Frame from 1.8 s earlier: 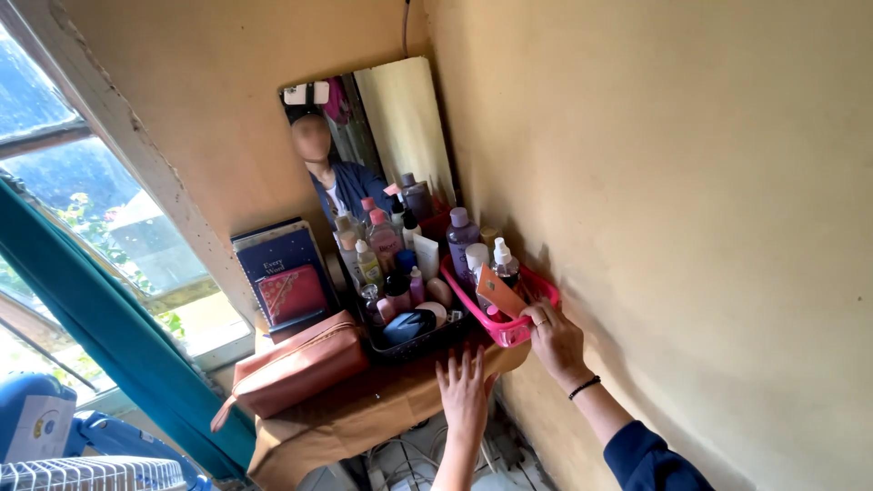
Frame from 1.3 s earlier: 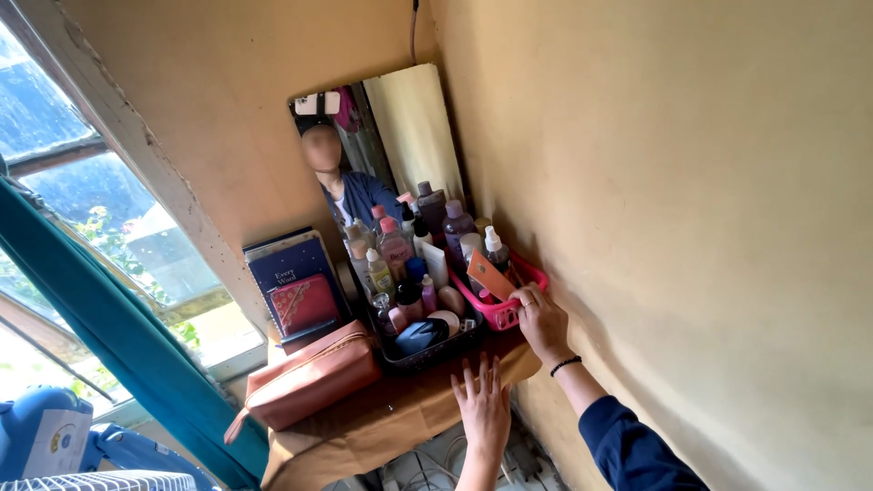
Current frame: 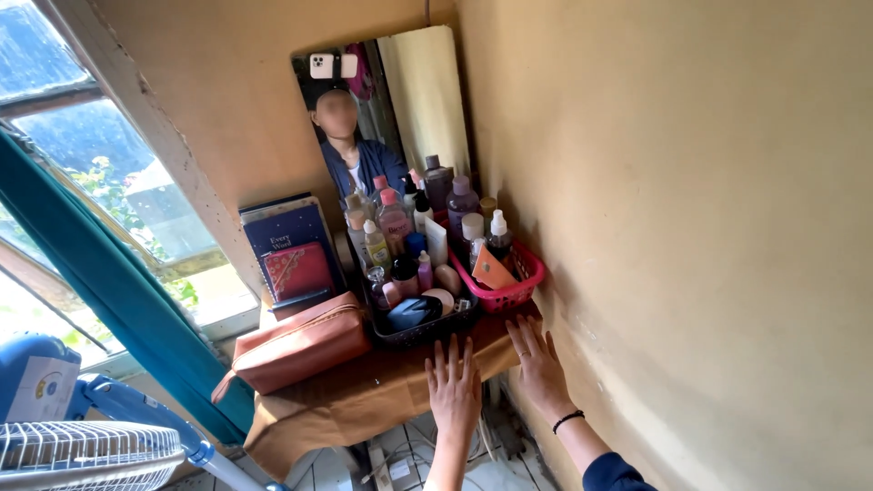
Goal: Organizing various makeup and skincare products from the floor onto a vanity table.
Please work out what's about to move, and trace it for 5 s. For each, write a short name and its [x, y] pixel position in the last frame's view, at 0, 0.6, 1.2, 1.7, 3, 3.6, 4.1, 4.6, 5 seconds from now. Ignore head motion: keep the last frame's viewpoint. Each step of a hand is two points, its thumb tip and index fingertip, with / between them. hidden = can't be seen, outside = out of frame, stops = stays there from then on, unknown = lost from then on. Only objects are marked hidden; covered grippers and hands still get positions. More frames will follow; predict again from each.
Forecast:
bunch of pink combs: hidden hidden outside outside outside outside outside outside [357, 471]
left hand: [478, 369]/[467, 338] [484, 389]/[472, 355] outside outside outside outside outside outside outside
right hand: [526, 358]/[511, 320] [512, 368]/[514, 328] outside outside outside outside outside outside [391, 394]/[414, 333]

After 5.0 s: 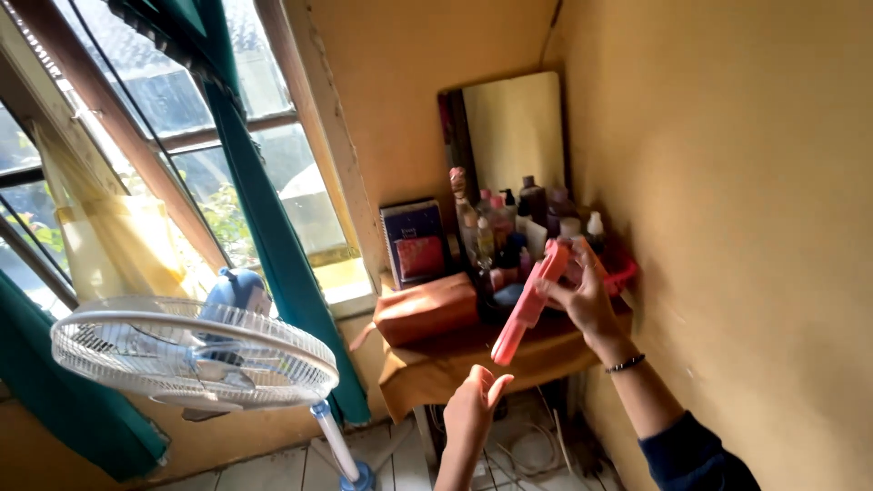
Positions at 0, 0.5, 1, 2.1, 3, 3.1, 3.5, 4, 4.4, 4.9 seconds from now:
bunch of pink combs: [531, 301] [463, 217] [450, 230] stops
left hand: [511, 380]/[487, 384] [473, 338]/[464, 332] [485, 347]/[463, 333] [485, 344]/[465, 333] outside outside outside outside outside outside
right hand: [537, 284]/[554, 246] [456, 213]/[463, 178] [443, 231]/[449, 199] [474, 283]/[477, 249] outside outside outside outside outside outside

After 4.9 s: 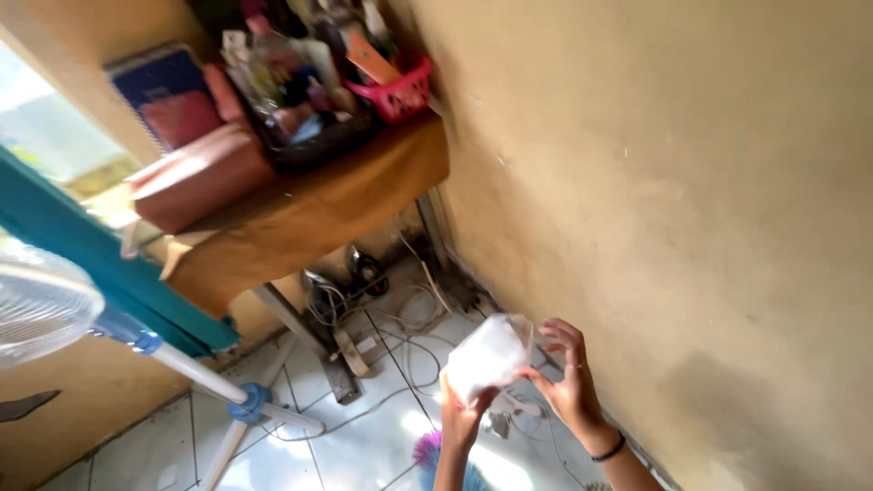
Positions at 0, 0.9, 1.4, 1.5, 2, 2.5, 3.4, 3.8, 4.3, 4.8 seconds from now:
bunch of pink combs: [225, 95] [225, 95] [225, 95] [225, 95] [225, 95] [225, 95] [225, 95] [232, 98] [227, 98] [184, 63]
white plastic bag of cotton pads: [487, 357] [409, 382] [353, 273] [335, 238] [310, 105] [249, 78] [249, 64] [255, 70] stops
brown leather zip pouch: [201, 179] [201, 179] [201, 179] [201, 179] [201, 179] [217, 186] [210, 190] stops
left hand: [497, 392]/[467, 363] [404, 394]/[392, 374] [317, 255]/[310, 250] [299, 222]/[290, 216] [274, 179]/[238, 153] [279, 195]/[249, 153] [271, 148]/[258, 150] [267, 144]/[262, 145] [270, 127]/[258, 127] [244, 109]/[222, 96]
right hand: [517, 373]/[539, 335] [422, 402]/[430, 338] [365, 266]/[361, 231] [352, 233]/[344, 208] [315, 92]/[319, 71] [249, 66]/[254, 30] [252, 48]/[253, 10] [258, 57]/[261, 27] [260, 58]/[263, 33] [261, 50]/[268, 28]

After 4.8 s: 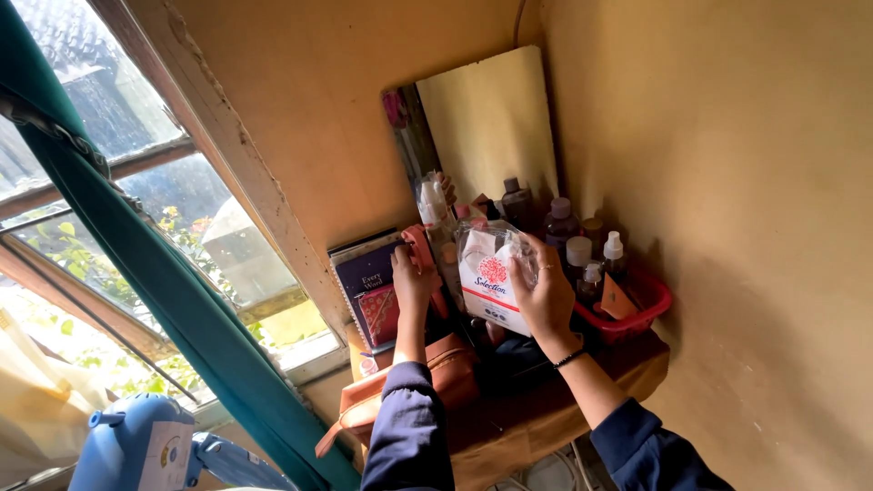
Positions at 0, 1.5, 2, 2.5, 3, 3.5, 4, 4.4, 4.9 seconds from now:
white plastic bag of cotton pads: [495, 280] [429, 313] [434, 318] [440, 310] [432, 303] [442, 323] [455, 334] [450, 340] [436, 332]
brown leather zip pouch: [408, 387] [409, 407] [410, 411] [413, 414] [413, 410] stops
left hand: [431, 266]/[412, 251] [458, 403]/[440, 372] [468, 414]/[443, 354] [464, 378]/[440, 350] [446, 334]/[437, 331] [446, 358]/[436, 352] [433, 324]/[433, 319] [429, 347]/[424, 321] [449, 410]/[426, 376]
right hand: [512, 259]/[526, 235] [437, 323]/[451, 292] [434, 327]/[455, 323] [428, 317]/[449, 248] [442, 315]/[454, 256] [459, 337]/[458, 284] [445, 306]/[441, 299] [438, 310]/[435, 288] [441, 322]/[431, 275]

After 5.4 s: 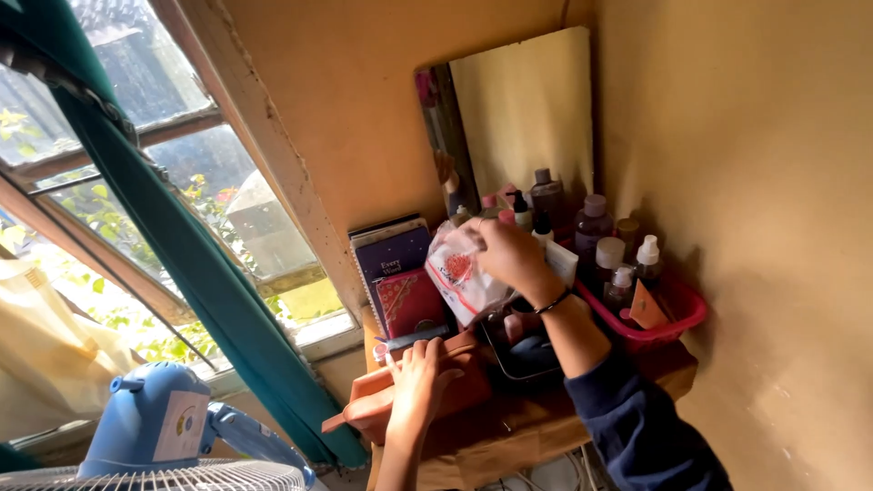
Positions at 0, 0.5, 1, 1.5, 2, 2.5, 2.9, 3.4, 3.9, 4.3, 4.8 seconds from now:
white plastic bag of cotton pads: [467, 271] [574, 169] [583, 174] [585, 171] [576, 183] stops
left hand: [460, 372]/[438, 342] [504, 294]/[484, 271] [533, 243]/[526, 227] [572, 234]/[565, 210] [573, 231]/[561, 196] [575, 297]/[553, 262] [640, 466]/[627, 425] outside outside outside outside
right hand: [476, 251]/[464, 227] [577, 141]/[566, 131] [591, 145]/[572, 140] [583, 154]/[568, 154] [566, 176]/[560, 133] [601, 229]/[618, 178] [680, 403]/[727, 367] outside outside outside outside

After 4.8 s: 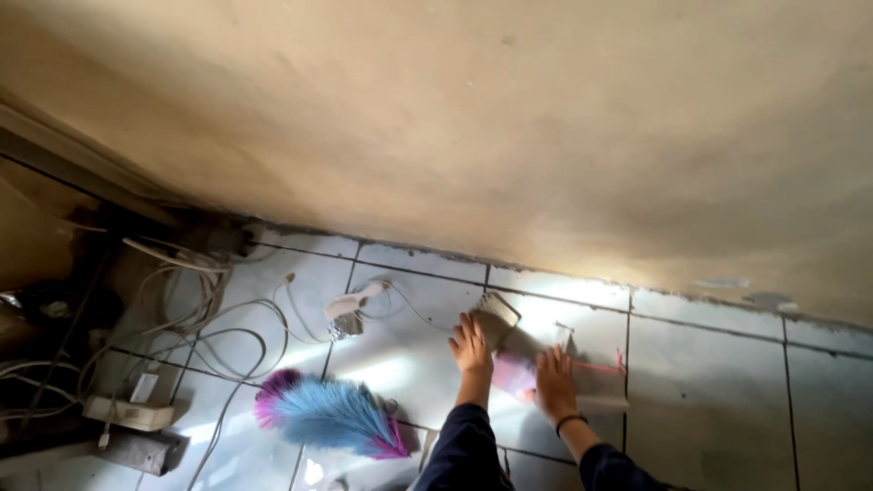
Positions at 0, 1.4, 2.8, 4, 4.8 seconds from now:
small pink and beige spiral notepads: [511, 368] outside outside hidden hidden
left hand: [483, 343]/[473, 315] [201, 426]/[215, 410] outside unknown
right hand: [523, 388]/[534, 353] [164, 435]/[119, 373] outside unknown

